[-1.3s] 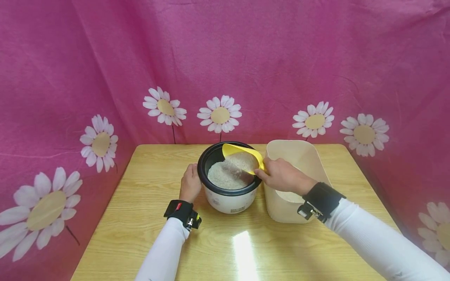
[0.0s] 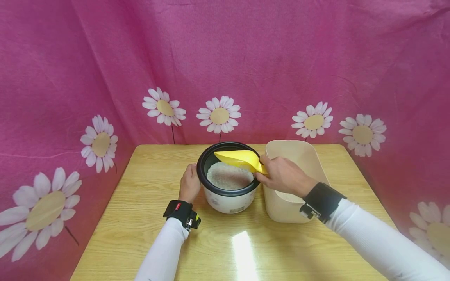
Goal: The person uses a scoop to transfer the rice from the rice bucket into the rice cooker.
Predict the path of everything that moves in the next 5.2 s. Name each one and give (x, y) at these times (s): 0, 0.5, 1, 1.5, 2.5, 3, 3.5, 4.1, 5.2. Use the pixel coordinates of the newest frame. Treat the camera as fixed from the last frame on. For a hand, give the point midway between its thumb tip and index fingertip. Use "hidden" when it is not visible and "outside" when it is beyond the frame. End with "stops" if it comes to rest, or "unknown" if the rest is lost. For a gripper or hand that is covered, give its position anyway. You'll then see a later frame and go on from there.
yellow plastic scoop: (247, 160) (251, 156) (250, 160) (258, 152) (296, 152) (303, 167) (305, 173) (301, 177) (301, 192)
right hand: (260, 170) (263, 167) (264, 170) (268, 166) (300, 164) (310, 178) (315, 184) (313, 187) (312, 196)

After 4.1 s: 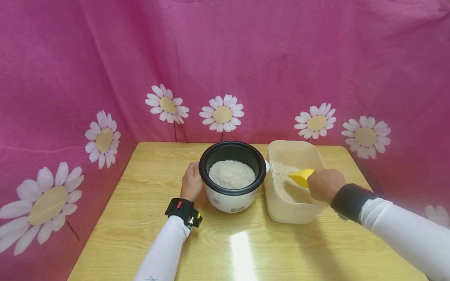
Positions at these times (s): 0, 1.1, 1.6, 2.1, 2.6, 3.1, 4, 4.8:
yellow plastic scoop: (304, 178) (303, 192) (301, 193) (300, 193) (297, 193) (296, 193) (291, 189) (289, 186)

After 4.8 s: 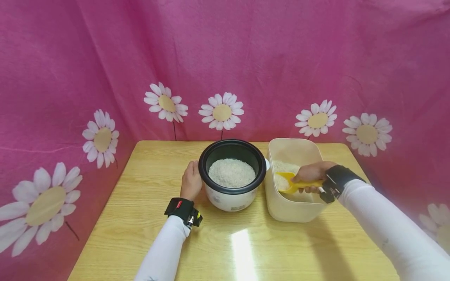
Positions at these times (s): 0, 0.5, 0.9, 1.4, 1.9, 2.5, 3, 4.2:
yellow plastic scoop: (290, 184) (289, 180) (288, 179) (287, 178) (287, 178) (287, 178) (288, 178) (287, 174)

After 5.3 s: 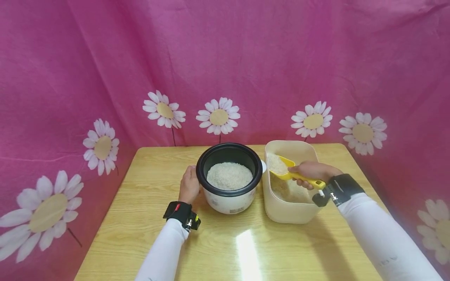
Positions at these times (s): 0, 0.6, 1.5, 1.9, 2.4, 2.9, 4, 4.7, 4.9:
yellow plastic scoop: (285, 169) (289, 166) (293, 161) (294, 160) (295, 159) (295, 157) (274, 154) (250, 157) (250, 157)
right hand: (291, 175) (294, 174) (299, 173) (299, 172) (300, 171) (301, 171) (283, 167) (263, 171) (261, 171)

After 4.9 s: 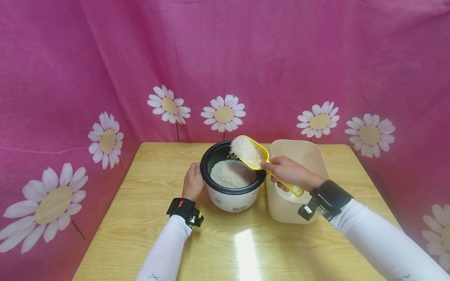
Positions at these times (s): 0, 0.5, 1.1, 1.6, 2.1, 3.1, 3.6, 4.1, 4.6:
yellow plastic scoop: (255, 156) (255, 154) (254, 152) (253, 151) (263, 143) (299, 157) (292, 167) (292, 165) (298, 165)
right hand: (266, 171) (264, 168) (264, 163) (264, 162) (273, 156) (305, 170) (300, 177) (300, 173) (307, 173)

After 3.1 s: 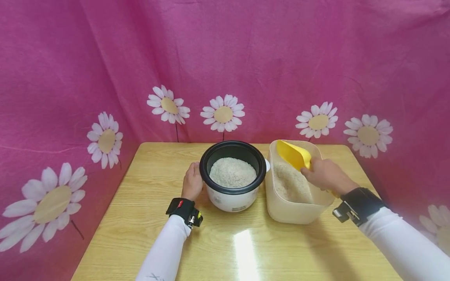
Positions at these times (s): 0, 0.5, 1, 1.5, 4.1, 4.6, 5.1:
yellow plastic scoop: (298, 158) (291, 168) (291, 165) (297, 165) (293, 174) stops
right hand: (304, 171) (299, 177) (299, 173) (306, 173) (298, 185) (293, 184) unknown

